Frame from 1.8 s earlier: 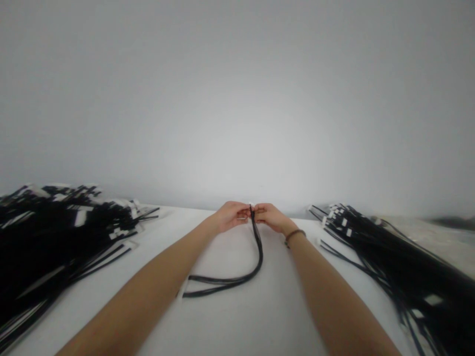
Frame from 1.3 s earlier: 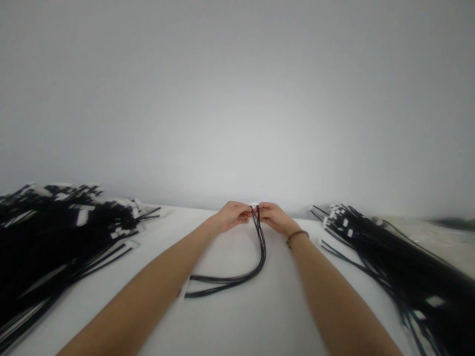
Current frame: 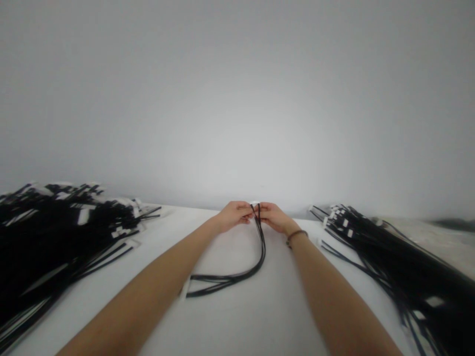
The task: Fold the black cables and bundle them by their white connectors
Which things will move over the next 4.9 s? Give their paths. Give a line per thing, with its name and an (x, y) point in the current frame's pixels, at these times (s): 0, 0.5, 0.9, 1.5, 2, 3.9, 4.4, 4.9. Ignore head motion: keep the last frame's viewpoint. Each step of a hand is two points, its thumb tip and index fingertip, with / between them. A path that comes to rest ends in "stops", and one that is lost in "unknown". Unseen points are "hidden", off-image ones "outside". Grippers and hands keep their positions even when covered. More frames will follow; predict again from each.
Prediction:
black cable with white connectors: (260, 266) (261, 267) (259, 247) (283, 228) (274, 220) (283, 219) (286, 220) (270, 216)
left hand: (255, 211)/(253, 214) (256, 214)/(253, 215) (256, 213)/(256, 199) (256, 206)/(255, 208) (246, 203)/(242, 199) (244, 210)/(247, 203) (249, 214)/(249, 206) (236, 201)/(234, 197)
right hand: (255, 216)/(254, 211) (255, 217)/(252, 211) (254, 212)/(249, 209) (259, 204)/(251, 208) (259, 203)/(252, 208) unknown

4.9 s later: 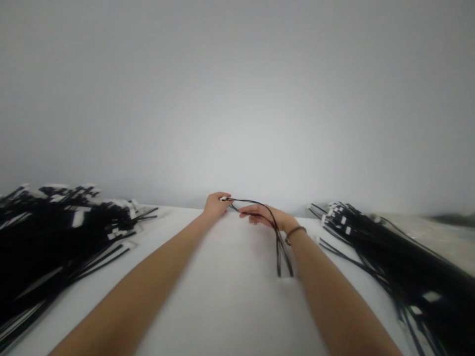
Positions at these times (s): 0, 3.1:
black cable with white connectors: (268, 215) (229, 202)

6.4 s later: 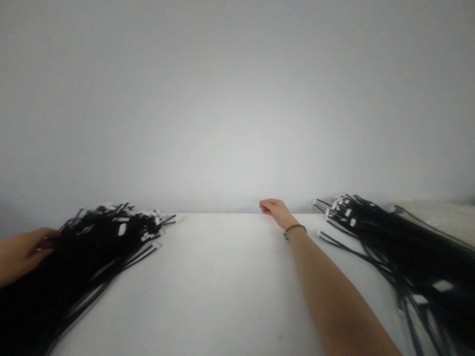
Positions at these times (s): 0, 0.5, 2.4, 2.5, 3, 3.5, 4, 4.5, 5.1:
black cable with white connectors: hidden hidden (275, 183) (257, 188) (252, 192) (250, 193) (255, 232) (251, 229) (255, 236)

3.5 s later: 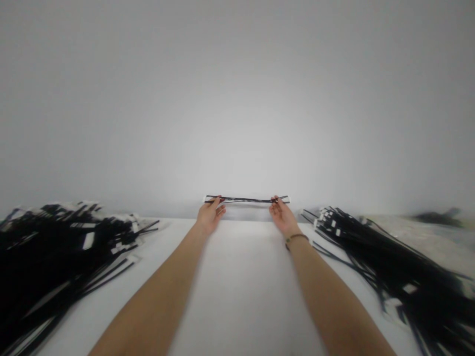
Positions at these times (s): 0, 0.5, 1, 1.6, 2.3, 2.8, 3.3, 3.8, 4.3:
black cable with white connectors: (247, 200) (252, 241) (247, 238) (253, 246) stops
left hand: (221, 198)/(221, 198) (246, 216)/(248, 219) (244, 217)/(243, 210) (249, 218)/(250, 217) stops
right hand: (278, 199)/(278, 197) (258, 211)/(256, 213) (257, 216)/(254, 212) (257, 220)/(253, 215) stops

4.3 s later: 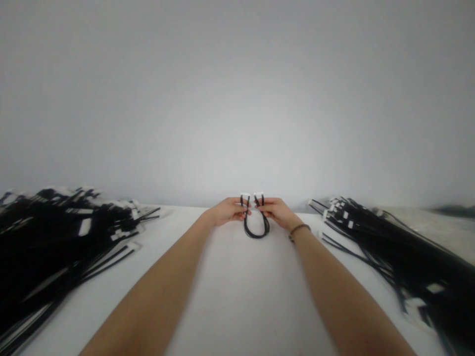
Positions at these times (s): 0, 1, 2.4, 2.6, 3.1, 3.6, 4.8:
black cable with white connectors: (257, 236) (256, 237) (256, 238) (253, 238) (246, 233) (237, 236) (249, 231)
left hand: (250, 209)/(251, 206) (250, 207)/(251, 206) (252, 208)/(251, 209) (253, 201)/(251, 205) (258, 196)/(256, 200) unknown

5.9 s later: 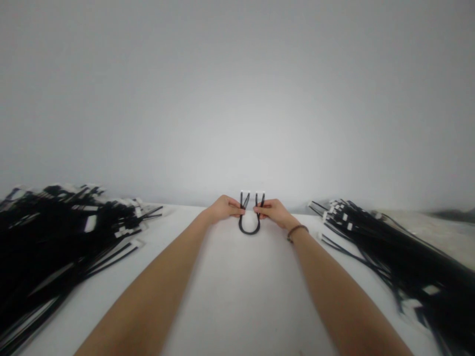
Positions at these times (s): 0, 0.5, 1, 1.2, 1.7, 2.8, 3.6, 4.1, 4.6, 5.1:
black cable with white connectors: (249, 232) (250, 233) (249, 233) (250, 233) (250, 233) (250, 233) (266, 257) (262, 266) (263, 266) (258, 268)
left hand: (246, 213)/(243, 212) (246, 212)/(242, 213) (246, 212)/(242, 212) (246, 212)/(242, 212) (246, 212)/(242, 212) (246, 212)/(242, 212) (245, 207)/(248, 212) (253, 209)/(252, 212) stops

